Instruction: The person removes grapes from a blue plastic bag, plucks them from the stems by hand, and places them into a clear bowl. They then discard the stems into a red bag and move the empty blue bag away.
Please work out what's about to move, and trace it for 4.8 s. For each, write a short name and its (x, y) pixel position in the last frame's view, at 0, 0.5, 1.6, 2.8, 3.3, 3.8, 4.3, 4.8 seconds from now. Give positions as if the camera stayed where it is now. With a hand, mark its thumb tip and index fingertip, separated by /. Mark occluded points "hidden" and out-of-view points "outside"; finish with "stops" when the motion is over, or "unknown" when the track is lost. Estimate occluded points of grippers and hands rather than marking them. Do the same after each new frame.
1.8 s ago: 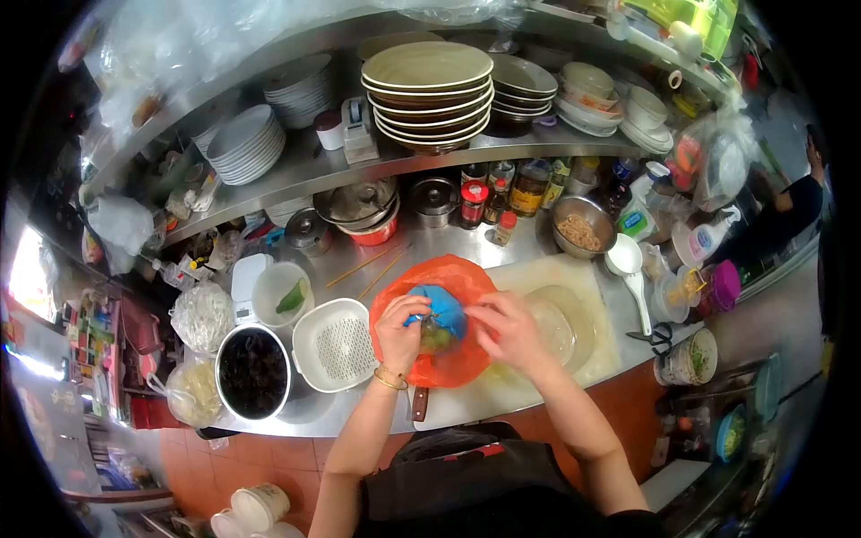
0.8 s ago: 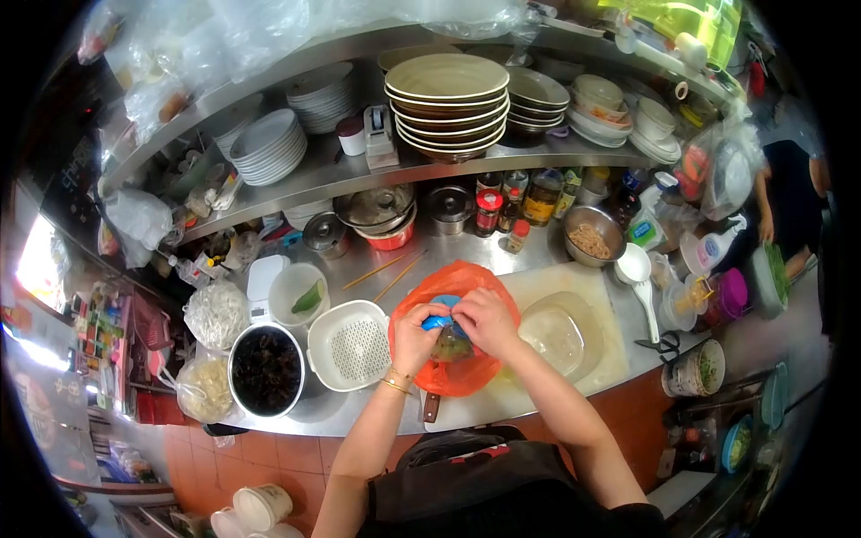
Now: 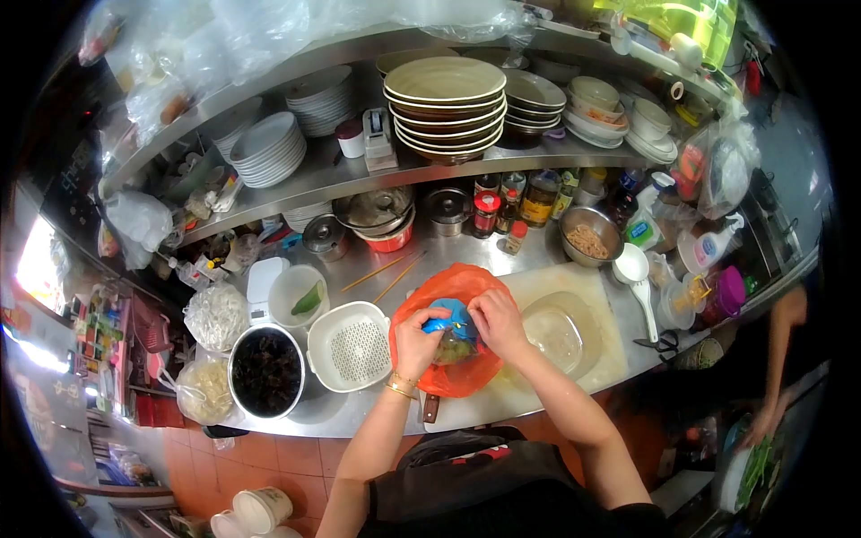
blue plastic bag with clear window: (451, 324) (458, 333) (459, 295) (430, 302) (456, 270) (462, 333) (437, 360) (478, 367)
bunch of green grapes: (453, 350) (470, 355) hidden (443, 328) (460, 310) (450, 340) (436, 377) (464, 368)
left hand: (441, 328)/(445, 315) (453, 341)/(466, 324) (471, 338)/(470, 339) (422, 311)/(416, 300) (421, 289)/(415, 283) (430, 361)/(436, 342) (414, 318)/(423, 330) (456, 340)/(455, 335)
right hand: (473, 314)/(475, 307) (459, 319)/(453, 313) (470, 289)/(469, 284) (508, 304)/(506, 296) (510, 262)/(508, 269) (497, 327)/(491, 316) (491, 311)/(478, 300) (522, 388)/(514, 375)

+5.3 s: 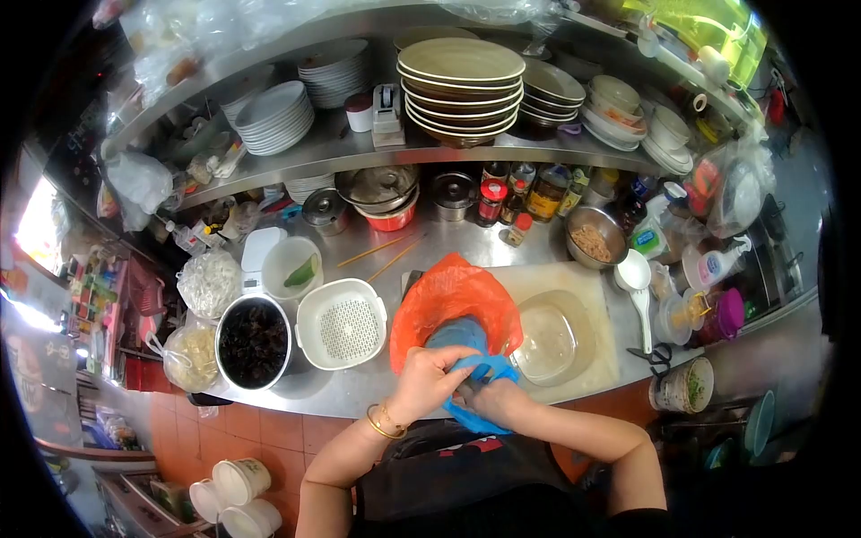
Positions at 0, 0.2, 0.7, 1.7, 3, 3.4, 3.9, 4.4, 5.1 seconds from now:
blue plastic bag with clear window: (471, 366) (469, 364) (478, 283) (530, 207) (470, 269) (462, 299) (473, 282) (480, 277) (480, 277)
bunch of green grapes: (459, 346) (462, 343) (467, 334) (497, 234) (540, 146) (501, 206) (452, 322) (456, 324) (449, 312)
left hand: (474, 362)/(479, 353) (473, 363)/(478, 354) (402, 305)/(413, 295) (426, 284)/(440, 279) (390, 317)/(403, 308) (407, 321)/(416, 314) (411, 340)/(412, 328) (428, 355)/(420, 338) (408, 326)/(405, 321)
right hand: (474, 401)/(474, 395) (462, 399)/(460, 393) (472, 303)/(465, 293) (547, 156)/(546, 163) (582, 27)/(587, 52) (539, 114)/(543, 131) (447, 345)/(446, 341) (509, 367)/(502, 350) (455, 333)/(457, 317)

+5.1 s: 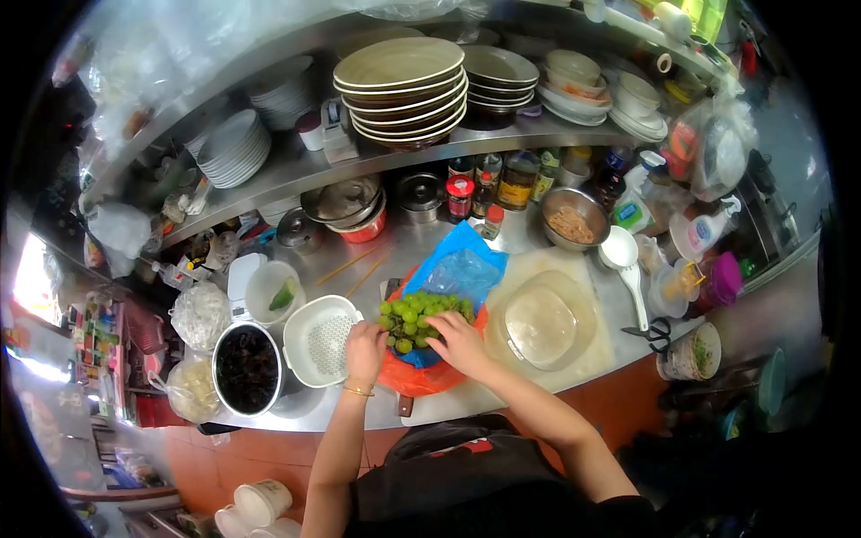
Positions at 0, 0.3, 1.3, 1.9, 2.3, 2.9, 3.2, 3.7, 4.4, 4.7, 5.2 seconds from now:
bunch of green grapes: (422, 319) (424, 320) (440, 320) (443, 316) (444, 316) (434, 324) (439, 325) (446, 331) (454, 332) stops
single green grape: hidden hidden (533, 329) (562, 347) stops
single green grape: hidden hidden hidden hidden hidden hidden (536, 333) (572, 336) stops
left hand: (386, 337)/(382, 332) (403, 335)/(399, 327) (430, 344)/(426, 340) (430, 340)/(428, 336) (431, 338)/(429, 333) (407, 350)/(402, 344) (405, 345)/(406, 343) (434, 368)/(432, 361) (447, 370)/(445, 366) (450, 377)/(455, 371) (449, 374)/(451, 370)
right hand: (431, 340)/(430, 323) (421, 333)/(415, 314) (530, 333)/(533, 322) (438, 348)/(451, 341) (516, 342)/(524, 325) (449, 337)/(460, 342) (532, 336)/(541, 325) (456, 362)/(448, 344) (473, 357)/(478, 356) (501, 359)/(504, 346) (466, 378)/(472, 376)

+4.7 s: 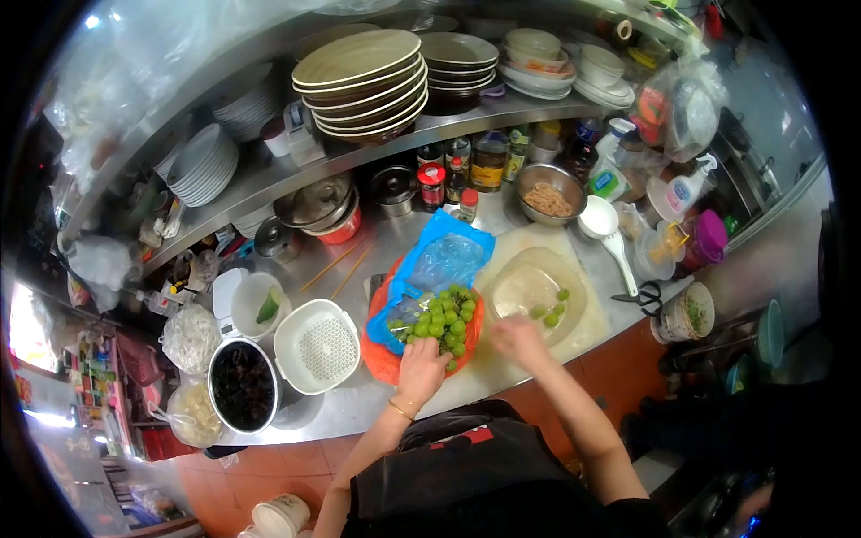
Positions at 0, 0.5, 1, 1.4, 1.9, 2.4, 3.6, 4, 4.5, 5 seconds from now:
left hand: (445, 365)/(449, 358) (443, 362)/(445, 358) (451, 353)/(446, 344) (445, 354)/(443, 344) (443, 351)/(442, 345) (439, 348)/(442, 338) (442, 346)/(441, 336) (438, 347)/(438, 337) stops
right hand: (494, 341)/(495, 328) (461, 364)/(467, 362) (469, 338)/(469, 321) (469, 335)/(474, 345) (457, 347)/(458, 331) (481, 336)/(485, 323) (483, 338)/(484, 327) (455, 339)/(462, 337) (530, 317)/(535, 304) (455, 339)/(456, 333)

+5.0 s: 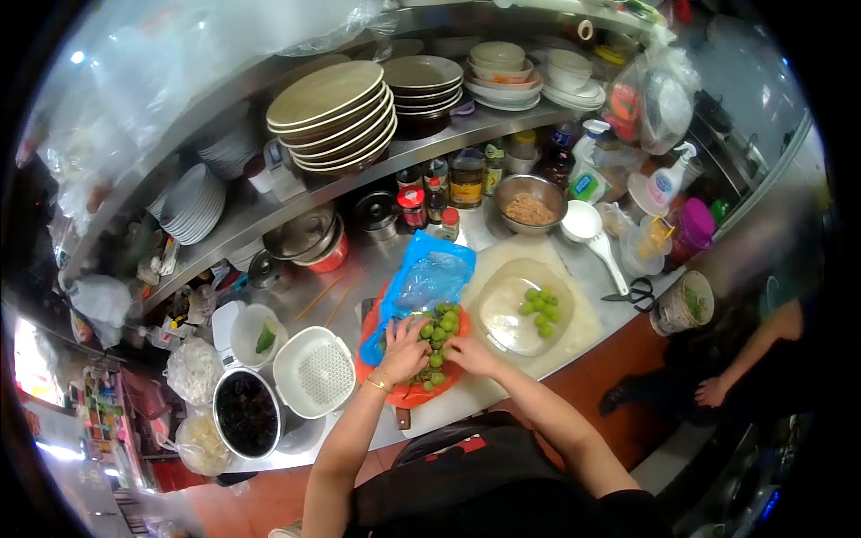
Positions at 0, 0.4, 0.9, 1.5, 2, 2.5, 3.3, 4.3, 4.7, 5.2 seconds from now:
bunch of green grapes: (437, 340) (433, 335) (441, 330) (444, 337) (439, 337) (437, 333) (438, 330) (435, 324) stops
left hand: (426, 359)/(427, 355) (423, 352)/(425, 347) (442, 353)/(442, 345) (439, 356)/(438, 348) (437, 356)/(437, 349) (434, 350)/(433, 344) (435, 345)/(435, 338) (435, 343)/(435, 337) (435, 344)/(435, 338) (434, 333)/(431, 330)
right hand: (445, 355)/(446, 349) (479, 343)/(479, 358) (454, 357)/(451, 339) (507, 325)/(506, 312) (452, 354)/(449, 344) (507, 335)/(508, 318) (474, 350)/(470, 335) (453, 362)/(447, 349) (453, 367)/(453, 352) (463, 359)/(460, 343)

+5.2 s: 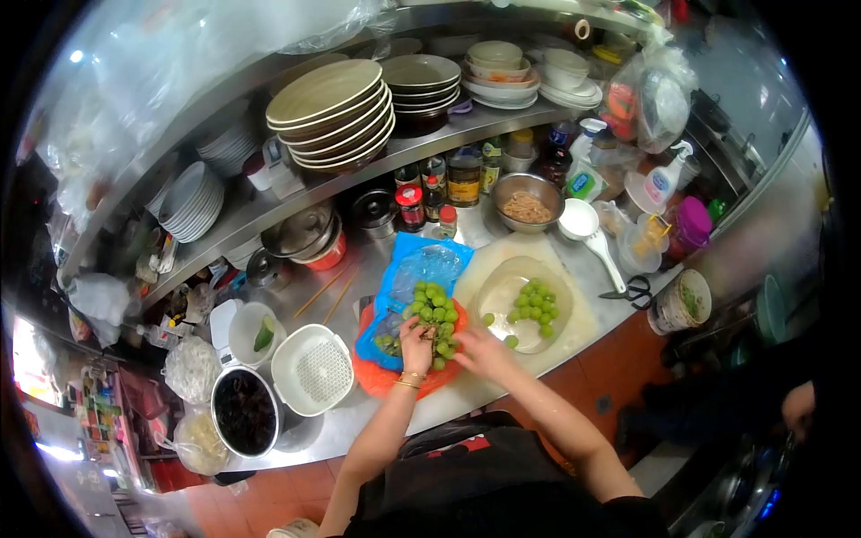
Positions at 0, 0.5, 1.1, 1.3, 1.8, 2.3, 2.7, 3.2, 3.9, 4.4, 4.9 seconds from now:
left hand: (432, 330)/(429, 327) (429, 332)/(426, 328) (410, 340)/(410, 323) (425, 335)/(427, 326) (418, 339)/(420, 328) (430, 342)/(431, 325) (426, 337)/(428, 320) (417, 327)/(421, 317) (422, 336)/(425, 321) (428, 335)/(434, 327) (418, 338)/(424, 328)
right hand: (461, 355)/(458, 339) (490, 336)/(489, 318) (490, 339)/(488, 333) (482, 337)/(475, 322) (481, 342)/(483, 330) (455, 356)/(463, 354) (511, 331)/(514, 312) (484, 344)/(486, 326) (456, 339)/(453, 348) (460, 346)/(455, 331) (490, 338)/(495, 325)

